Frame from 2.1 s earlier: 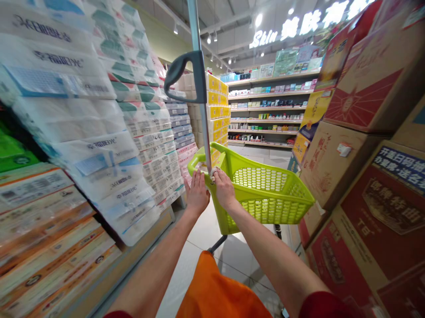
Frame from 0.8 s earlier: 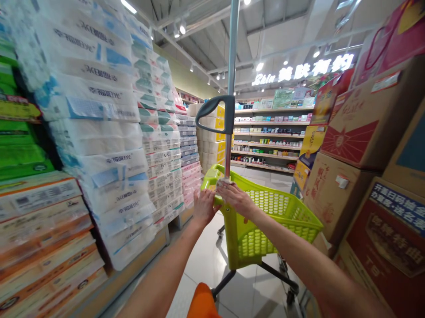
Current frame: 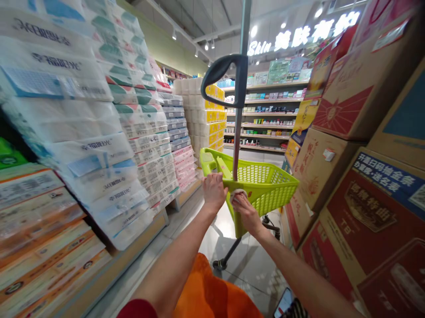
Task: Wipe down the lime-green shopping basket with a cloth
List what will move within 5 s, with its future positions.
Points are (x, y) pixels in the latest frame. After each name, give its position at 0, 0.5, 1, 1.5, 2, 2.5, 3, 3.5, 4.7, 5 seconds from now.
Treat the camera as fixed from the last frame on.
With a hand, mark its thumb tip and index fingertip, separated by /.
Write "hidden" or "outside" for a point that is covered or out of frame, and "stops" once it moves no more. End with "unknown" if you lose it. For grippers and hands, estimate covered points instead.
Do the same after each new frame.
lime-green shopping basket cart: (251, 185) (250, 186) (243, 186) (242, 185) (242, 183) (246, 183) (249, 182) (249, 182) (248, 188) (254, 190)
small whitish cloth: (236, 194) (254, 179) (276, 176) (244, 171) (236, 170) (258, 179) (276, 180) (265, 179) (269, 176) (253, 169)
left hand: (226, 186)/(222, 175) (248, 185)/(239, 176) (280, 175)/(278, 167) (250, 173)/(252, 168) (237, 172)/(238, 168) (254, 178)/(254, 174) (272, 182)/(273, 177) (264, 177)/(266, 173) (263, 177)/(265, 173) (256, 173)/(257, 170)
right hand: (241, 205)/(231, 199) (255, 181)/(244, 175) unknown

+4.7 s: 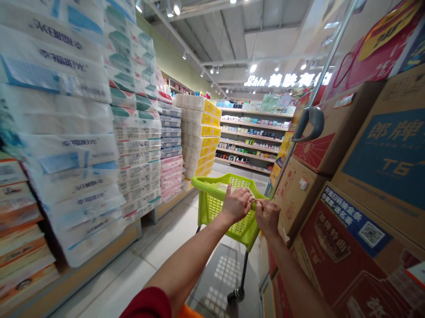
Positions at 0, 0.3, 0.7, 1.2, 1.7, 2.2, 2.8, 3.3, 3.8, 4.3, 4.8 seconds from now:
lime-green shopping basket cart: (229, 208) (235, 210) (234, 209) (232, 207) (233, 208) (234, 206) (237, 207) (234, 204) (236, 212) (237, 212) (241, 212)
small whitish cloth: (250, 198) (235, 189) (225, 189) (246, 193) (265, 203) (245, 193) (232, 187) (239, 188) (217, 195) (205, 193) (228, 195)
left hand: (244, 198)/(246, 194) (237, 194)/(239, 191) (229, 190)/(231, 187) (245, 198)/(247, 194) (261, 205)/(263, 201) (238, 196)/(242, 191) (230, 190)/(233, 186) (236, 191)/(239, 189) (225, 192)/(228, 189) (211, 192)/(214, 186) (223, 194)/(227, 190)
right hand: (259, 203)/(254, 203) (269, 205)/(261, 205) (268, 204)/(259, 204) (268, 207)/(265, 196) (278, 205)/(278, 194) (254, 199)/(250, 196) (262, 203)/(256, 199) (268, 202)/(262, 200) (269, 209)/(262, 205) (267, 214)/(262, 206) (268, 214)/(262, 206)

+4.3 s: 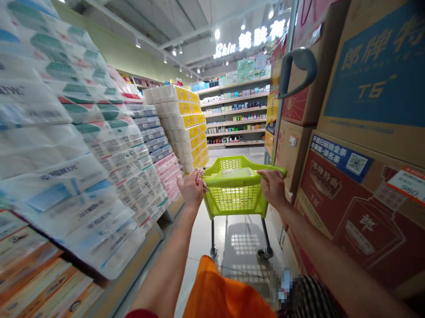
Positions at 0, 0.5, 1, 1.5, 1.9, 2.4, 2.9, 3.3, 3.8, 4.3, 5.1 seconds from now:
lime-green shopping basket cart: (235, 187) (239, 186) (237, 185) (237, 185) (234, 181) (228, 182) (227, 182) (225, 181) (227, 182) (223, 183) (223, 192)
small whitish cloth: (201, 180) (223, 175) (254, 171) (263, 171) (254, 169) (242, 172) (238, 169) (234, 172) (238, 165) (251, 163) (244, 178)
left hand: (206, 176)/(208, 171) (218, 175)/(221, 171) (250, 175)/(248, 162) (233, 182)/(227, 169) (228, 180)/(224, 169) (217, 180)/(214, 169) (224, 180)/(219, 170) (230, 180)/(224, 170) (225, 182)/(222, 174) (237, 185)/(233, 178) (230, 203)/(227, 185)
right hand: (263, 179)/(257, 174) (264, 179)/(257, 174) (261, 175)/(255, 165) (262, 173)/(257, 167) (259, 169)/(255, 165) (251, 175)/(245, 169) (244, 176)/(237, 169) (243, 178)/(236, 170) (244, 173)/(236, 166) (255, 173)/(247, 168) (248, 185)/(240, 177)

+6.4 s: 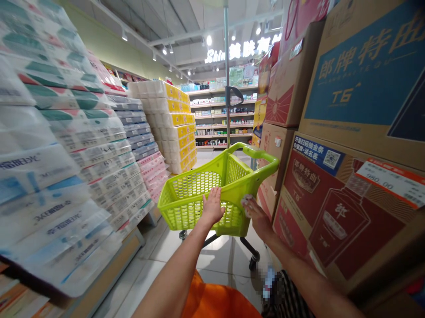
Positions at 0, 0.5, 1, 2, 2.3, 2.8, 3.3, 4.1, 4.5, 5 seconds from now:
small whitish cloth: (247, 203) (250, 182) (233, 190) (163, 212) (157, 208) (182, 206) (199, 220) (219, 210) (229, 205) (244, 183)
left hand: (223, 207)/(220, 188) (214, 210)/(211, 191) (203, 214)/(200, 196) (168, 228)/(168, 218) (157, 230)/(159, 221) (169, 237)/(169, 224) (185, 226)/(185, 209) (204, 222)/(204, 204) (213, 217)/(214, 198) (217, 213)/(216, 194)
right hand: (253, 206)/(242, 199) (254, 197)/(246, 186) (241, 200)/(231, 192) (170, 221)/(160, 213) (164, 220)/(153, 216) (187, 220)/(177, 215) (203, 222)/(193, 219) (222, 216)/(213, 211) (234, 209)/(226, 204) (250, 197)/(240, 188)

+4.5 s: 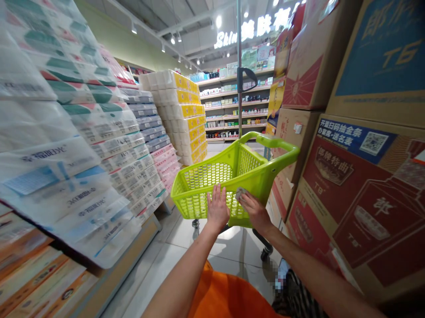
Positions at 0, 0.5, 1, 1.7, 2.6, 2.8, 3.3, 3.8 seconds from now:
lime-green shopping basket cart: (227, 185) (225, 183) (223, 182) (224, 181) (224, 181) (224, 179) (223, 178) (223, 181)
small whitish cloth: (240, 195) (256, 172) (268, 162) (286, 166) (276, 151) (277, 149) (277, 149) (274, 149)
left hand: (224, 206)/(224, 188) (228, 202)/(227, 184) (231, 199)/(230, 181) (232, 197)/(230, 179) (233, 195)/(230, 178) (233, 196)/(231, 178) (233, 196)/(231, 178) (222, 197)/(220, 180)
right hand: (246, 199)/(236, 194) (263, 187)/(252, 177) (273, 180)/(262, 169) (291, 177)/(286, 164) (275, 154)/(268, 151) (279, 150)/(273, 150) (274, 153)/(269, 152) (275, 156)/(265, 151)

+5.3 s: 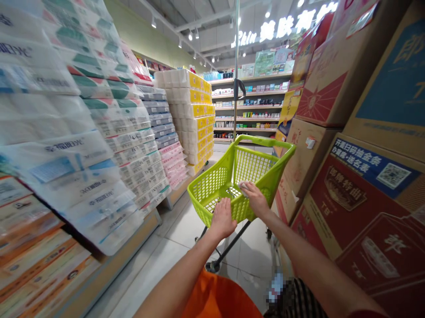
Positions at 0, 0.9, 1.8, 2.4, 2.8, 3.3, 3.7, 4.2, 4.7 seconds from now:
small whitish cloth: (244, 187) (244, 203) (237, 225) (255, 220) (264, 227) (271, 227) (272, 231) (267, 210) (229, 213)
right hand: (247, 195)/(237, 188) (248, 216)/(239, 206) (245, 233)/(233, 224) (264, 236)/(251, 223) (272, 239)/(259, 225) (279, 238)/(267, 223) (279, 239)/(267, 223) (273, 232)/(264, 216) (233, 226)/(223, 218)

